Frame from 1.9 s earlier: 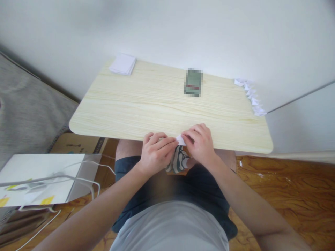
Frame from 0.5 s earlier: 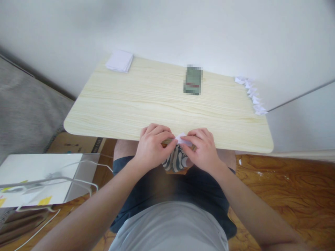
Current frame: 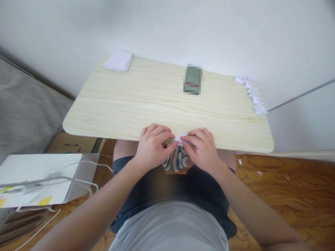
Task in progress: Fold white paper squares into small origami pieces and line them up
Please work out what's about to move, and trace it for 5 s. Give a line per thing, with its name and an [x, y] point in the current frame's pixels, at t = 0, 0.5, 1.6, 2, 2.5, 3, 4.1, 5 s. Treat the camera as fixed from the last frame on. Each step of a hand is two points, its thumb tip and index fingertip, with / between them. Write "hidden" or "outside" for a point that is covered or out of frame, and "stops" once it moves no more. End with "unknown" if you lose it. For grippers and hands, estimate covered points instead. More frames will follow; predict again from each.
small folded white paper: [180, 139] [181, 141] [182, 140] [181, 142] [185, 134] [186, 134] [186, 134] [184, 131]
left hand: [177, 141]/[175, 139] [176, 138]/[176, 139] [175, 143]/[180, 140] [176, 145]/[178, 144] [183, 131]/[182, 130] [180, 130]/[183, 131] [184, 132]/[183, 133] [179, 126]/[176, 129]
right hand: [184, 143]/[181, 140] [186, 140]/[183, 138] [191, 145]/[185, 141] [189, 143]/[185, 143] [189, 132]/[189, 130] [191, 133]/[189, 131] [187, 132]/[187, 134] [191, 129]/[190, 136]

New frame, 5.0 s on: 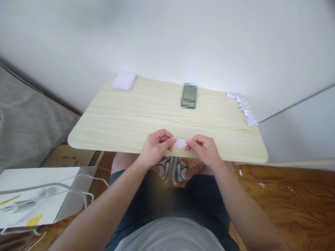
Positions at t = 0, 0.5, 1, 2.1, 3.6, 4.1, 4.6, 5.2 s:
small folded white paper: [181, 144] [184, 136] [184, 127] [184, 127] [185, 128] [189, 127] [191, 122] [209, 32]
left hand: [177, 139]/[174, 142] [183, 129]/[180, 131] [184, 123]/[184, 125] [184, 122]/[184, 124] [181, 123]/[184, 123] [185, 128]/[187, 123] [187, 120]/[190, 116] [207, 17]/[210, 15]
right hand: [188, 142]/[187, 148] [185, 134]/[185, 138] [186, 128]/[186, 130] [187, 126]/[185, 128] [184, 128]/[185, 127] [188, 126]/[187, 128] [187, 120]/[185, 125] [200, 32]/[199, 42]

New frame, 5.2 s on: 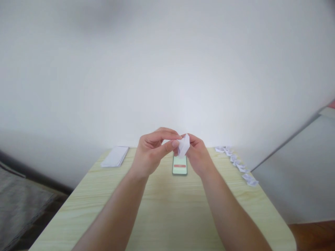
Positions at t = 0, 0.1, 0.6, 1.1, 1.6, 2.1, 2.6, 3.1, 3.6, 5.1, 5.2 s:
small folded white paper: [184, 145] [183, 144] [176, 142] [176, 148] [181, 143] [178, 141] [179, 144] [180, 145] [181, 146] [177, 145] [177, 145]
left hand: [179, 142]/[181, 140] [178, 141]/[180, 139] [173, 138]/[174, 139] [175, 143]/[176, 146] [174, 142]/[174, 143] [173, 139]/[174, 143] [174, 145]/[179, 144] [175, 148]/[179, 149] [175, 150]/[179, 152] [174, 149]/[175, 139] [175, 147]/[174, 136]
right hand: [177, 143]/[179, 145] [176, 141]/[177, 144] [184, 139]/[181, 137] [175, 146]/[176, 147] [183, 139]/[183, 141] [180, 143]/[180, 145] [181, 144]/[182, 148] [181, 146]/[183, 149] [182, 149]/[185, 154] [179, 149]/[183, 151] [179, 148]/[183, 149]

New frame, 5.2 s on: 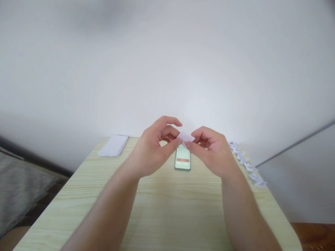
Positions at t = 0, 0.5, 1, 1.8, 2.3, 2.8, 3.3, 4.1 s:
left hand: [182, 141]/[182, 128] [183, 139]/[181, 138] [180, 134]/[182, 134] [184, 141]/[188, 139] [185, 141]/[190, 142] [185, 137]/[182, 141] [183, 140]/[183, 142] [187, 139]/[187, 148]
right hand: [187, 143]/[192, 144] [189, 142]/[193, 138] [194, 137]/[196, 133] [189, 138]/[191, 133] [191, 138]/[192, 133] [191, 138]/[191, 131] [189, 139]/[191, 140] [189, 140]/[188, 145]

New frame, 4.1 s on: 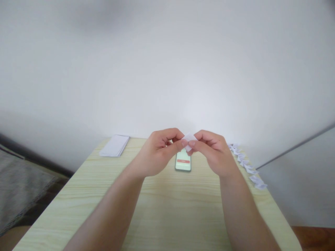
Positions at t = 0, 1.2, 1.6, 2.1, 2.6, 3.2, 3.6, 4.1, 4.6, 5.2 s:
small folded white paper: [189, 142] [186, 145] [182, 146] [184, 144] [186, 138] [187, 142] [187, 139] [192, 137] [185, 141] [184, 140]
left hand: [188, 140]/[187, 149] [185, 140]/[181, 150] [183, 138]/[180, 148] [186, 138]/[182, 147] [186, 140]/[180, 147] [186, 141]/[179, 153] [184, 138]/[180, 151] [186, 140]/[181, 152] [187, 140]/[184, 144] [186, 135]/[185, 134]
right hand: [190, 142]/[189, 147] [190, 144]/[187, 142] [190, 144]/[183, 144] [189, 145]/[183, 147] [194, 138]/[189, 142] [192, 143]/[188, 149] [193, 138]/[191, 145] [190, 144]/[189, 152] [191, 141]/[190, 153] [187, 146]/[188, 157]

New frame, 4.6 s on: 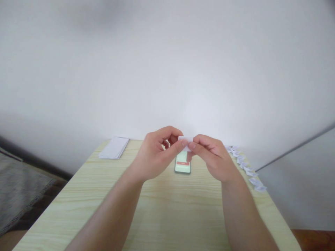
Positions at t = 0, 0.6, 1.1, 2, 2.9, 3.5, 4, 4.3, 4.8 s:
small folded white paper: [185, 143] [184, 142] [187, 150] [189, 145] [189, 144] [189, 145] [188, 185] [185, 228] [185, 228]
left hand: [186, 142]/[184, 146] [185, 137]/[184, 136] [187, 143]/[188, 141] [185, 147]/[183, 144] [185, 149]/[183, 145] [184, 146]/[185, 144] [183, 185]/[185, 187] [179, 230]/[180, 233] [179, 226]/[177, 229]
right hand: [191, 144]/[190, 155] [187, 148]/[188, 159] [192, 143]/[191, 152] [194, 150]/[195, 142] [196, 145]/[197, 146] [194, 146]/[195, 145] [194, 186]/[193, 186] [192, 232]/[191, 230] [192, 223]/[192, 227]

